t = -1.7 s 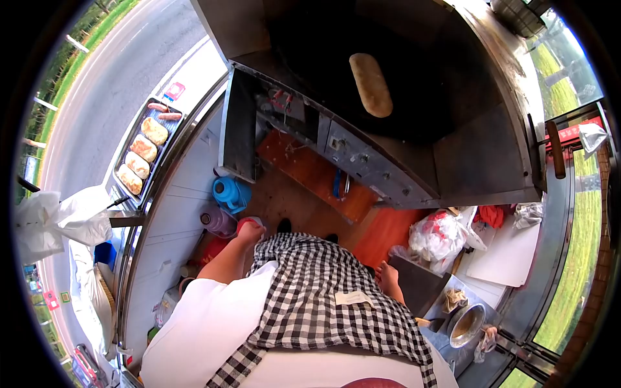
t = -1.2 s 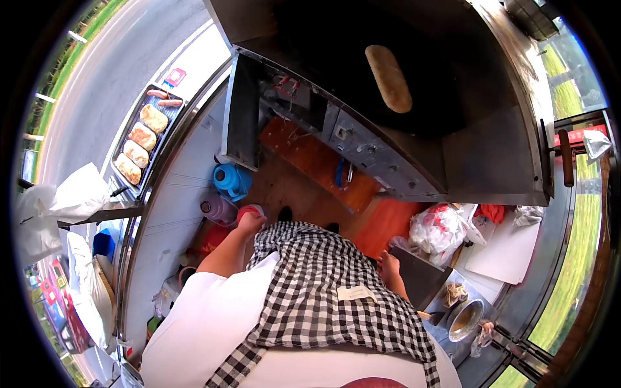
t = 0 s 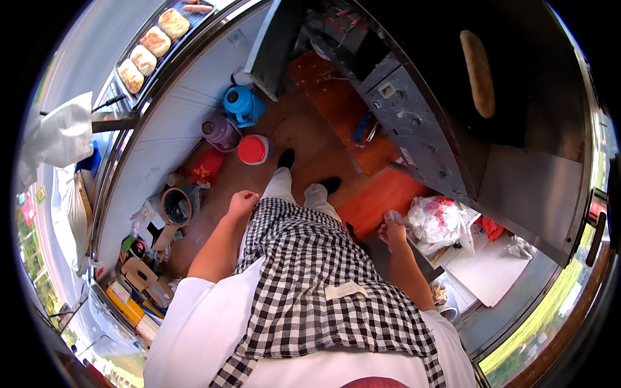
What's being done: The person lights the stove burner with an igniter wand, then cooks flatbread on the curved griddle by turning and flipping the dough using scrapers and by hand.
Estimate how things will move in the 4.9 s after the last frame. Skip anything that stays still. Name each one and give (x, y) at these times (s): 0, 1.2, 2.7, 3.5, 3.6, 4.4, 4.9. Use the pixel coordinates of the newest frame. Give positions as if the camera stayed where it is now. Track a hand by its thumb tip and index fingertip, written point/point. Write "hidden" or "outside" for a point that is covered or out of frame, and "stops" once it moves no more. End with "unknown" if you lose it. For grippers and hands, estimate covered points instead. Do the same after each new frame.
long blue wrapped tool: (362, 129) (362, 129) (362, 129) (362, 129) (362, 129) (362, 129) (366, 116)
left hand: (257, 196)/(256, 197) (246, 227)/(244, 225) (254, 164)/(254, 157) (251, 154)/(249, 149) (249, 150)/(247, 146) stops
right hand: (387, 217)/(385, 221) (309, 179)/(310, 182) (273, 144)/(275, 145) (308, 121)/(311, 120) (311, 119)/(314, 116) (353, 116)/(361, 114) (362, 122)/(370, 122)

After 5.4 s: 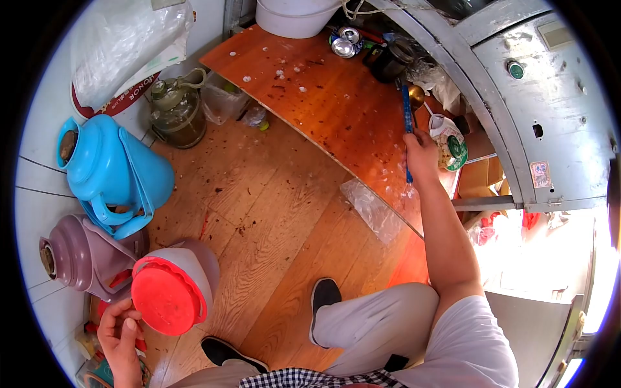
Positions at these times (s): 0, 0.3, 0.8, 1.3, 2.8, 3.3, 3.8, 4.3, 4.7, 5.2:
long blue wrapped tool: (408, 124) (407, 125) (386, 124) (390, 119) (419, 111) (402, 103) (401, 97) (404, 99) (391, 110) (391, 110)
dark jar: (390, 62) (390, 62) (364, 50) stops
left hand: (130, 317)/(127, 302) (132, 319)/(130, 303) (134, 320)/(132, 304) (134, 322)/(132, 305) (132, 325)/(129, 309) (131, 323)/(130, 306) (127, 315)/(126, 300) (131, 310)/(128, 294) (132, 294)/(130, 279) (122, 277)/(115, 261)
right hand: (407, 135)/(410, 131) (404, 137)/(406, 133) (382, 137)/(384, 132) (388, 131)/(389, 128) (412, 119)/(411, 114) (403, 113)/(398, 113) (402, 108)/(400, 104) (402, 125)/(411, 117) (387, 124)/(406, 113) (358, 45)/(385, 37)

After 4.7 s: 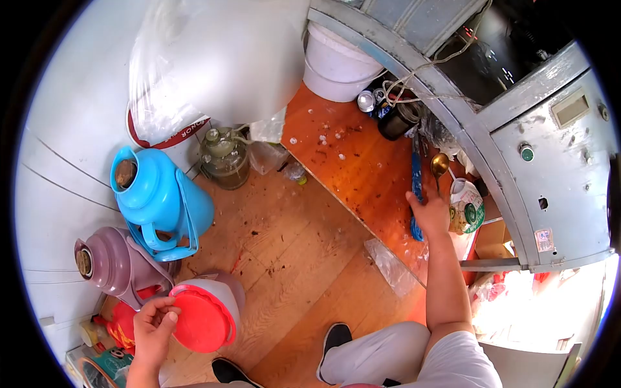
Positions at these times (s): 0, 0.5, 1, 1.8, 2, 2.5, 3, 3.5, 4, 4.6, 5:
dark jar: (399, 118) (399, 119) (418, 132) hidden hidden hidden hidden hidden (425, 129) stops
left hand: (174, 314)/(172, 301) (165, 298)/(159, 283) (181, 305)/(171, 285) (184, 302)/(176, 290) stops
right hand: (412, 196)/(429, 185) (393, 116)/(417, 107) (417, 127)/(447, 129) (387, 80)/(390, 71) (386, 77)/(389, 69) (385, 77)/(387, 71) (386, 76)/(387, 72) (408, 73)/(403, 68) (418, 81)/(412, 74) (424, 87)/(419, 80) (417, 88)/(413, 83)

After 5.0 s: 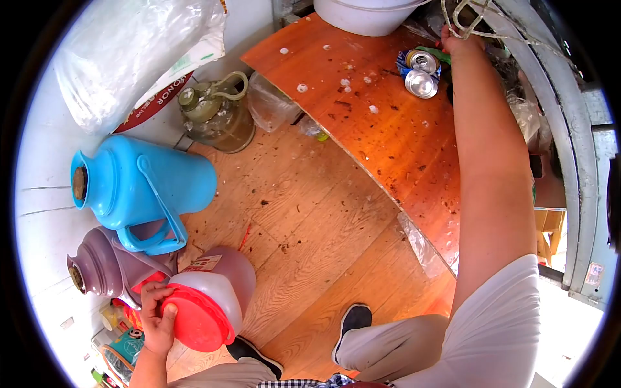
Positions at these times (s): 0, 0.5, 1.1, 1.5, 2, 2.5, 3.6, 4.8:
long metal scraper with green handle: hidden hidden hidden (466, 56) (491, 151) hidden hidden hidden
right hand: (470, 30)/(464, 23) (460, 28)/(459, 25) (455, 29)/(449, 24) (470, 62)/(463, 63) (466, 224)/(462, 214) unknown

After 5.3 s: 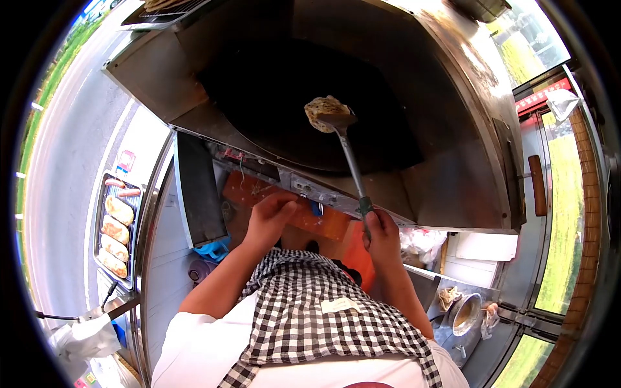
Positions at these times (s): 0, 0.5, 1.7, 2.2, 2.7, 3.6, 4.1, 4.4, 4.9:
long metal scraper with green handle: (352, 165) (358, 163) (357, 189) (348, 172) (298, 168) (203, 179) (196, 176) (199, 173) (202, 173)
small spatula with wooden handle: (431, 323) (431, 323) (431, 323) (428, 324) (412, 281) (381, 138) (367, 118) (360, 124) (362, 169)
fried egg: (327, 113) (327, 113) (327, 113) (327, 113) (327, 113) (368, 113) (347, 89) (316, 115) (316, 115)
left hand: (292, 205)/(294, 198) (283, 208)/(286, 203) (360, 205)/(360, 199) (354, 191)/(351, 184) (320, 190)/(319, 187) (229, 197)/(231, 192) (222, 192)/(223, 188) (224, 188)/(225, 189) (229, 192)/(231, 188)
right hand: (370, 215)/(365, 219) (373, 210)/(368, 215) (429, 314)/(433, 316) (425, 327)/(418, 325) (402, 302)/(398, 301) (386, 153)/(379, 155) (367, 137)/(371, 128) (365, 149)/(372, 138) (374, 190)/(365, 196)

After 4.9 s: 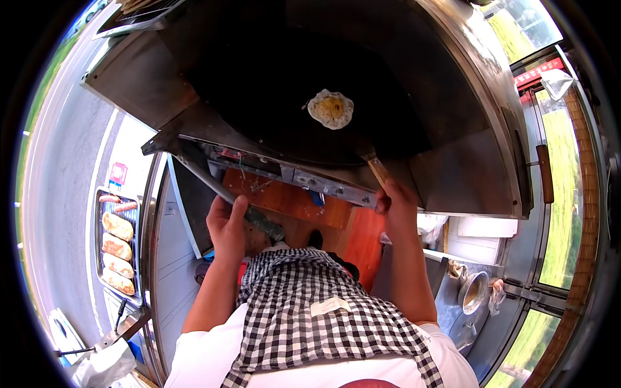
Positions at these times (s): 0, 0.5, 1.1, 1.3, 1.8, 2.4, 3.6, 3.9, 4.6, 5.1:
long metal scraper with green handle: (209, 181) (215, 188) (222, 192) (231, 189) (260, 178) (316, 181) (305, 181) (301, 180) (294, 179) (286, 185)
small spatula with wooden handle: (372, 159) (362, 137) (371, 155) (381, 168) (398, 184) (439, 259) (435, 310) (435, 310) (423, 274) (411, 244)
fried egg: (331, 109) (337, 104) (361, 102) stops
left hand: (242, 198)/(242, 193) (249, 207)/(249, 204) (254, 211)/(252, 209) (261, 210)/(259, 206) (292, 211)/(289, 204) (330, 212)/(329, 208) (323, 211)/(323, 207) (322, 209)/(320, 209) (313, 208)/(313, 209) (306, 211)/(307, 210)
right hand: (390, 182)/(382, 189) (380, 154)/(372, 158) (388, 177)/(382, 177) (396, 193)/(388, 194) (412, 216)/(403, 209) (438, 284)/(433, 272) (431, 312)/(427, 308) (430, 313)/(424, 309) (413, 294)/(408, 292) (414, 270)/(409, 268)

